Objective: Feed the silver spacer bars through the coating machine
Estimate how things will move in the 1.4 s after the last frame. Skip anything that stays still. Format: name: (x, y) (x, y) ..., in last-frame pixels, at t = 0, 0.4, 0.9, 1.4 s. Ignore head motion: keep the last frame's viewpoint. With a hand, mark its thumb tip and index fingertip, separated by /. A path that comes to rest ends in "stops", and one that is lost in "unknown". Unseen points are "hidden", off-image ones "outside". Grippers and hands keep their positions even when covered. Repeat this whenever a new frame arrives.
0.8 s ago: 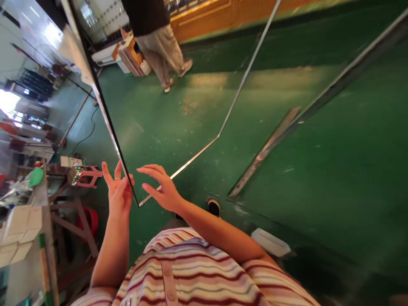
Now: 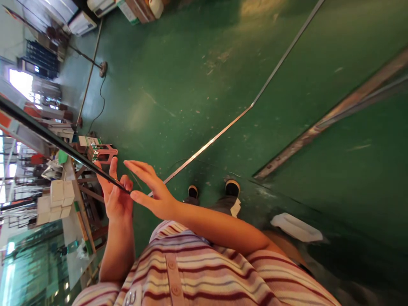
silver rectangular spacer bar frame: (198, 153) (201, 159) (178, 184) (85, 252)
left hand: (118, 186)/(99, 164) (119, 188)/(98, 165) (88, 198)/(99, 167) (59, 234)/(69, 229)
right hand: (129, 199)/(119, 170) (133, 211)/(122, 186) (151, 198)/(144, 181) (156, 252)/(162, 244)

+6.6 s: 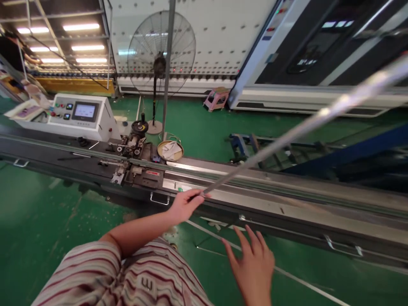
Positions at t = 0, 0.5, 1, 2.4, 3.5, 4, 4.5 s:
silver rectangular spacer bar frame: (220, 183) (144, 184) (149, 173) (238, 169) (133, 149) (121, 148) (105, 149)
left hand: (206, 196)/(210, 196) (106, 174)/(116, 173) (85, 162)/(92, 161) (204, 141)/(200, 129) (89, 126)/(87, 121) (56, 124)/(49, 118) (66, 150)/(53, 144)
right hand: (226, 240)/(232, 225) (190, 210)/(196, 203) (177, 181)/(180, 176) (272, 179)/(275, 181) (156, 161)/(165, 160) (188, 152)/(195, 154) (141, 149)/(139, 151)

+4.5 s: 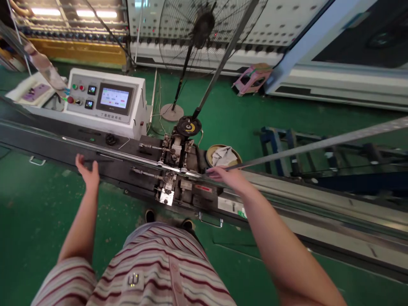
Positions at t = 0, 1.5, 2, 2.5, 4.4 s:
silver rectangular spacer bar frame: (150, 162) (331, 218) outside (380, 219) (175, 165)
left hand: (97, 162)/(79, 155) (240, 181)/(202, 167) (331, 191)/(298, 164) (293, 180)/(276, 157) (137, 175)/(133, 175)
right hand: (212, 169)/(207, 171) outside/(356, 186) unknown

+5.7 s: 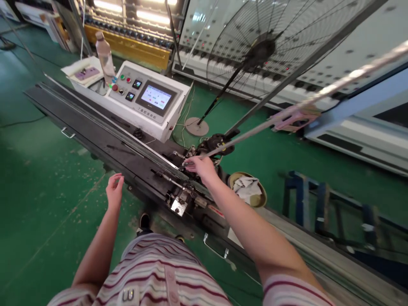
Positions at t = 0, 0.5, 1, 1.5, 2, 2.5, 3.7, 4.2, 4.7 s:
silver rectangular spacer bar frame: (131, 136) (176, 175) (257, 227) (308, 264) (367, 304) outside outside (327, 285) outside
left hand: (124, 178)/(124, 179) (150, 163)/(146, 153) (204, 194)/(187, 171) (276, 234)/(230, 187) (377, 272)/(329, 212) outside outside unknown
right hand: (190, 160)/(185, 161) (271, 200)/(258, 204) unknown

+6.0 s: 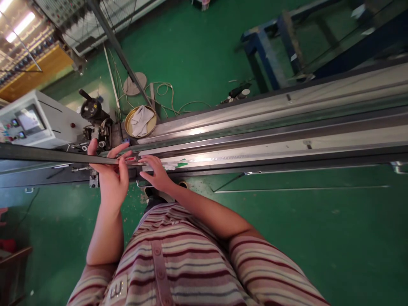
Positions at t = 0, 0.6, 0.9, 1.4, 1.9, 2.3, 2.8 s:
silver rectangular spacer bar frame: (153, 164) (147, 160) (136, 166) (98, 187) (97, 192) (92, 196) (94, 195)
left hand: (127, 159)/(97, 141) (128, 155)/(102, 138) (123, 159)/(95, 141) (120, 171)/(111, 161) (113, 177)/(101, 164) (116, 176)/(110, 167) (117, 174)/(111, 167)
right hand: (141, 172)/(139, 162) (146, 178)/(141, 164) (144, 158)/(141, 140) outside outside unknown

